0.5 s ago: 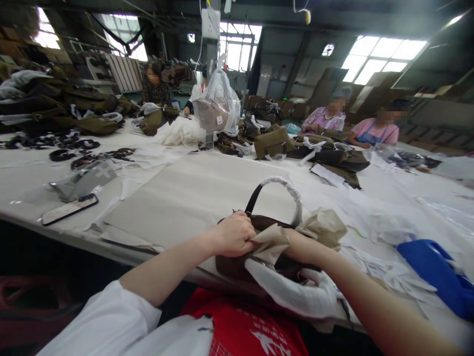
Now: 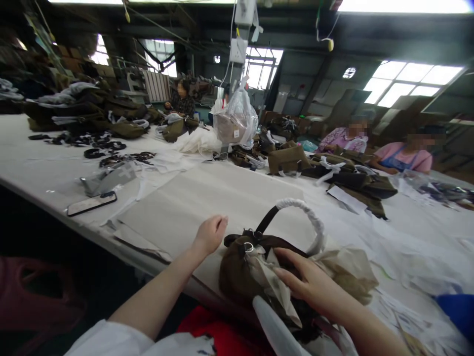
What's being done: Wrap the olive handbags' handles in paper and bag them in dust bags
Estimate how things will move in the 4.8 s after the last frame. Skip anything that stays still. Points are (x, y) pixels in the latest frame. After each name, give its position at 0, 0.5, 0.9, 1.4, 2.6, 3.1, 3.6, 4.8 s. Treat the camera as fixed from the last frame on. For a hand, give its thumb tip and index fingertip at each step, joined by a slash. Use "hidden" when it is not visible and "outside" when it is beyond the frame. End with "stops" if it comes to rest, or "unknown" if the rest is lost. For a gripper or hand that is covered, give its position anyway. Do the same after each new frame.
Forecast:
olive handbag with wrapped handles: (267, 287) (266, 288) (263, 288) (291, 286) (269, 286) (262, 287) (256, 280) (257, 281)
crumpled beige stuffing paper: (307, 280) (307, 281) (313, 281) (299, 291) (284, 274) (291, 279) hidden (310, 281)
coiled black strap: (232, 239) (247, 243) (264, 248) hidden hidden hidden hidden hidden
right hand: (274, 268)/(272, 252) (265, 280)/(261, 259) (275, 279)/(270, 252) unknown

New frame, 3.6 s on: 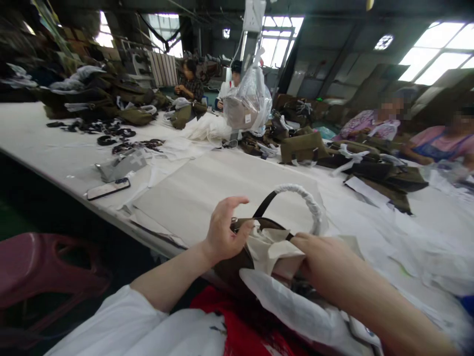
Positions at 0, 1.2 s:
left hand: (251, 226)/(251, 203) (248, 248)/(247, 227)

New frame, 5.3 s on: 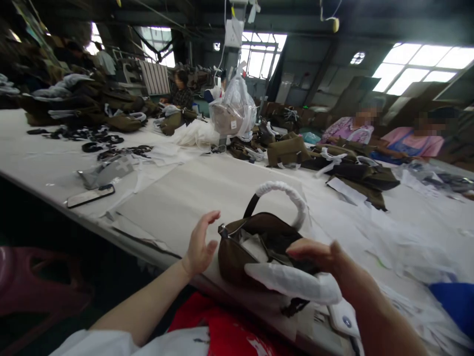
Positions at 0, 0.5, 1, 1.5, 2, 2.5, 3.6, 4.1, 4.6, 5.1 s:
olive handbag with wrapped handles: (263, 262) (265, 263) (265, 266) (266, 273) (285, 261) (399, 288) (390, 288) stops
crumpled beige stuffing paper: (254, 247) (257, 250) (259, 253) (267, 257) hidden hidden hidden hidden hidden hidden
large beige paper sheet: (207, 198) (207, 198) (207, 198) (207, 198) (207, 198) (207, 198) (233, 218) (231, 209) stops
left hand: (217, 244)/(219, 216) (240, 243)/(237, 228) (237, 242)/(239, 231) (233, 235)/(233, 242) (251, 224)/(247, 215) (276, 276)/(272, 259) (270, 290)/(269, 295) (263, 263)/(265, 268) (255, 255)/(257, 258) (259, 260)/(261, 264)

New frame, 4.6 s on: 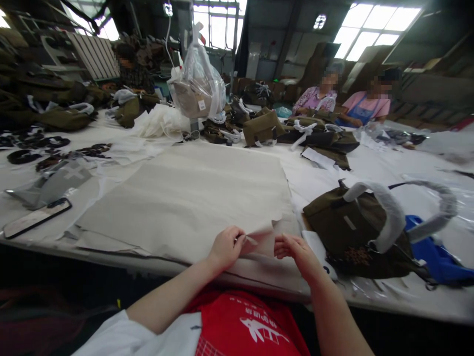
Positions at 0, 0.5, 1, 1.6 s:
left hand: (243, 236)/(245, 240) (247, 240)/(250, 244) (250, 246)/(252, 250) (250, 248)/(253, 251)
right hand: (281, 233)/(272, 242) (281, 241)/(275, 246) (284, 236)/(281, 248) (284, 240)/(281, 249)

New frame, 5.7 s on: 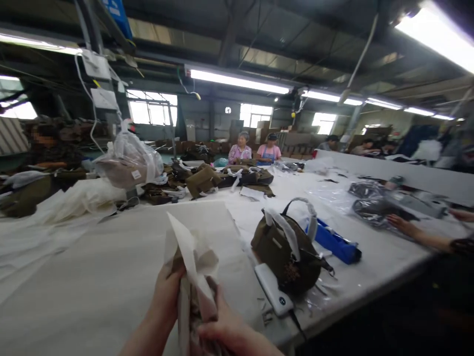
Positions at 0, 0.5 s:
large beige paper sheet: (194, 282) (365, 241)
right hand: (193, 343)/(194, 297) (312, 264)/(309, 251)

